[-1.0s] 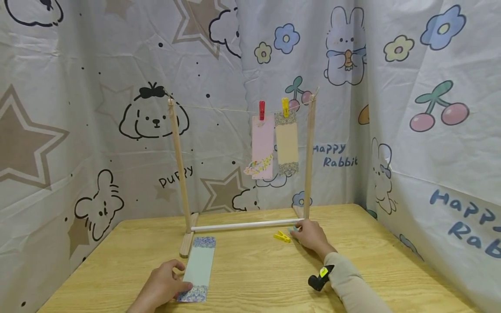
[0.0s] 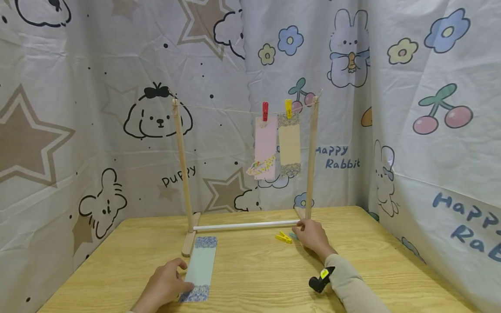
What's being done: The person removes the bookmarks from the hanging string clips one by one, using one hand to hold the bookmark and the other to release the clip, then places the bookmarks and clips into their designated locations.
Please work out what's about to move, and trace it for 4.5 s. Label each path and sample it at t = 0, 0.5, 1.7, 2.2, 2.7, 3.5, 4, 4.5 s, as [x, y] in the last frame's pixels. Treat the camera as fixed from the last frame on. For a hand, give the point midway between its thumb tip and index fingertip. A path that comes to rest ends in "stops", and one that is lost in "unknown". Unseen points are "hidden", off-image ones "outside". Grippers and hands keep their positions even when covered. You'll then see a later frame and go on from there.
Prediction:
left hand: [193, 274] [190, 255] [211, 219] [217, 210] [228, 199] [236, 190] [248, 178] [253, 172]
right hand: [293, 225] [292, 213] [293, 192] [294, 181] [293, 163] [285, 139] [282, 127] [278, 107]

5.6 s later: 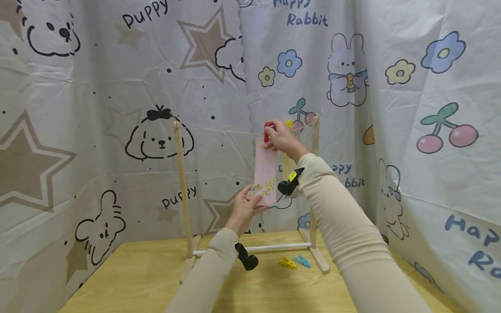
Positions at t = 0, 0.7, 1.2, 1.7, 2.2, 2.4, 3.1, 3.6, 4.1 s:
pink floral bookmark: [265, 172] [266, 172] [267, 169] [260, 170] [252, 172] [252, 173] [250, 181] [246, 187] [241, 192]
red clothespin: [267, 133] [268, 132] [272, 125] [275, 125] [277, 129] [278, 131] [279, 141] [280, 150] [282, 159]
left hand: [261, 189] [259, 188] [262, 187] [254, 188] [246, 189] [245, 191] [243, 200] [238, 205] [234, 211]
right hand: [264, 128] [269, 127] [276, 122] [281, 122] [279, 124] [279, 125] [279, 134] [280, 143] [281, 152]

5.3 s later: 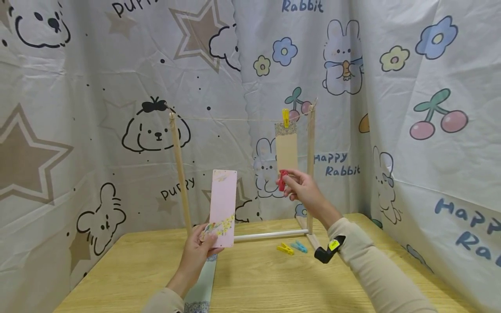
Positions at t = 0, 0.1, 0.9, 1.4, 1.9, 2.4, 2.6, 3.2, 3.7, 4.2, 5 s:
pink floral bookmark: [223, 209] [223, 212] [209, 228] [202, 243] [200, 261] [201, 274] [200, 280] [200, 282] [202, 283] stops
red clothespin: [282, 180] [281, 184] [284, 208] [288, 230] [291, 240] [294, 250] [295, 253] [293, 257] [294, 259] [293, 259] [291, 263]
left hand: [218, 228] [216, 230] [204, 246] [193, 260] [190, 277] [190, 286] [190, 287] [191, 291] [191, 294] [192, 296] [192, 298]
right hand: [280, 173] [280, 176] [281, 200] [284, 221] [287, 228] [285, 241] [284, 245] [283, 248] [284, 248] [284, 251] [282, 257]

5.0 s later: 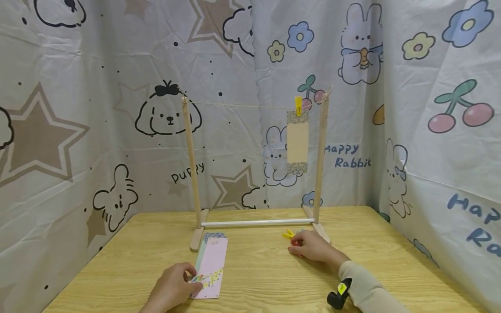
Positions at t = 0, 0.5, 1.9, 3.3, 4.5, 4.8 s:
left hand: [202, 278] [194, 255] [218, 204] [269, 173] [289, 164] [288, 164]
right hand: [288, 245] [293, 230] [305, 180] [315, 134] [303, 102] [300, 99]

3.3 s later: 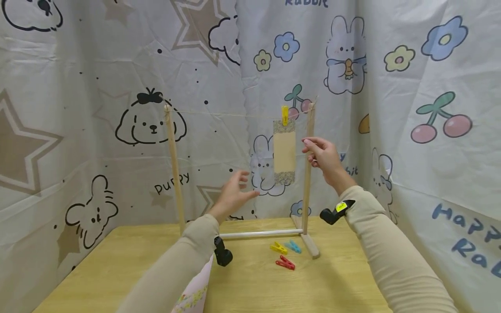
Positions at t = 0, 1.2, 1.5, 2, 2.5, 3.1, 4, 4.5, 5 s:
beige bookmark with patterned ends: [284, 152] [284, 152] [283, 153] [283, 154] [283, 155] [280, 155] [261, 159] [250, 170] [229, 188]
yellow clothespin: [285, 116] [285, 116] [283, 116] [284, 117] [284, 117] [289, 107] [299, 108] [296, 130] [301, 161]
left hand: [255, 182] [276, 172] [276, 173] [276, 173] [274, 175] [271, 175] [255, 179] [239, 192] [219, 211]
right hand: [301, 142] [289, 110] [286, 108] [281, 111] [284, 112] [293, 103] [305, 107] [300, 127] [301, 155]

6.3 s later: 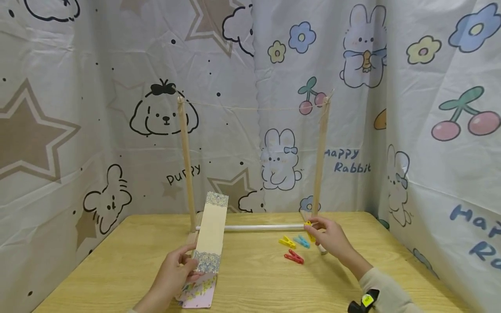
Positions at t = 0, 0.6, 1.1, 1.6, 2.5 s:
beige bookmark with patterned ends: [211, 231] [211, 253] [209, 257] [209, 269] [208, 271]
yellow clothespin: [311, 232] [313, 256] stops
left hand: [199, 250] [197, 269] [196, 273] [195, 283] [195, 290]
right hand: [303, 221] [304, 247] stops

